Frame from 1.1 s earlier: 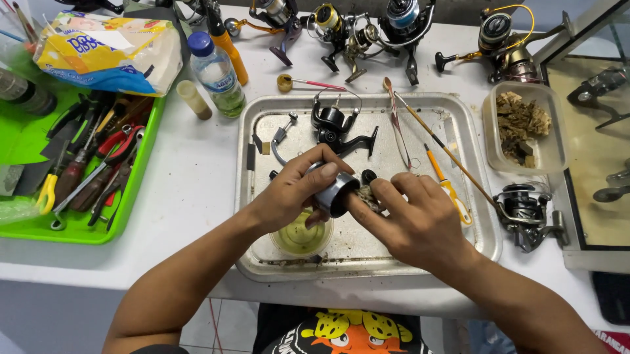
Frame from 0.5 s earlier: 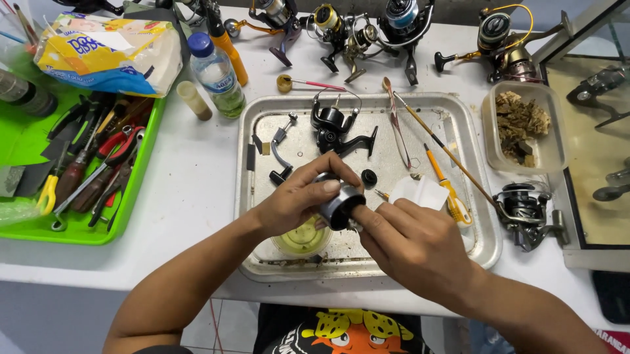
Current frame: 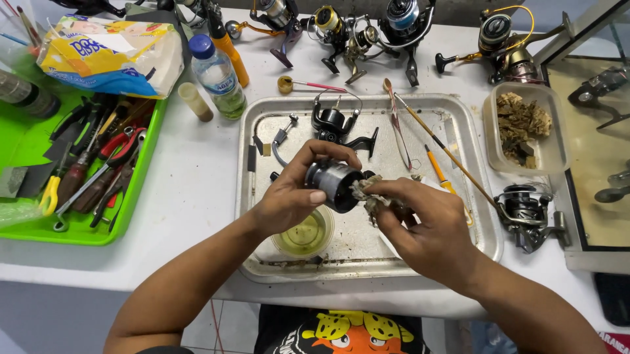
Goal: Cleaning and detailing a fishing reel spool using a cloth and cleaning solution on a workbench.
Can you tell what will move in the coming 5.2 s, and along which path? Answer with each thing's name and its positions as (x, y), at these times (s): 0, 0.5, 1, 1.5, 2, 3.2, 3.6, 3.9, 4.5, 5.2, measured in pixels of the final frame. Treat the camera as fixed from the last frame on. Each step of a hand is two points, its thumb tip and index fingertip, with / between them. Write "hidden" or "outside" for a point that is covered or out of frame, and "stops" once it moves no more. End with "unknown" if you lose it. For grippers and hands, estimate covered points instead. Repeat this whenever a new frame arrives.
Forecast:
silver and black fishing reel spool: (334, 183) (339, 195) (343, 186) (343, 190) (333, 189) (333, 188) (331, 182) (333, 186) (328, 182) (327, 190)
dirty crumpled cleaning cloth: (371, 195) (368, 207) (369, 197) (369, 217) hidden hidden (359, 181) (351, 215) (371, 177) (361, 183)
left hand: (323, 195)/(344, 156) (315, 193)/(360, 159) (336, 211)/(338, 164) (349, 214)/(350, 178) (336, 218)/(343, 171) (338, 215)/(344, 171) (336, 213)/(339, 165) (340, 214)/(343, 168) (331, 172)/(339, 164) (335, 182)/(337, 173)
right hand: (376, 202)/(367, 191) (375, 215)/(365, 205) (373, 207)/(366, 193) (363, 220)/(348, 210) (361, 196)/(356, 196) (354, 207)/(349, 212) (357, 191)/(351, 195) (356, 214)/(338, 215) (383, 181)/(361, 178) (362, 191)/(352, 195)

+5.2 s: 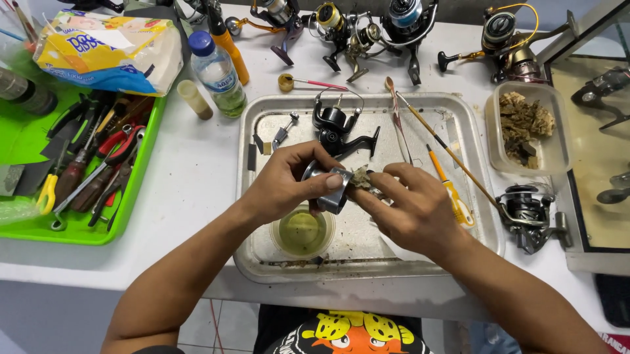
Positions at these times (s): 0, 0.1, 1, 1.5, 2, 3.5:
silver and black fishing reel spool: (330, 189) (330, 180) (333, 177) (332, 181) (336, 190) (351, 209)
dirty crumpled cleaning cloth: (364, 181) (356, 185) (360, 196) (375, 187) (371, 186) (390, 206)
left hand: (338, 181)/(340, 171) (338, 180)/(337, 166) (326, 156)/(342, 154) (311, 155)/(347, 158) (320, 165)/(353, 167) (340, 184)/(368, 192)
right hand: (366, 190)/(356, 194) (357, 198)/(349, 202) (370, 205)/(355, 196) (402, 180)/(383, 171) (366, 195)/(366, 179) (372, 202)/(357, 205)

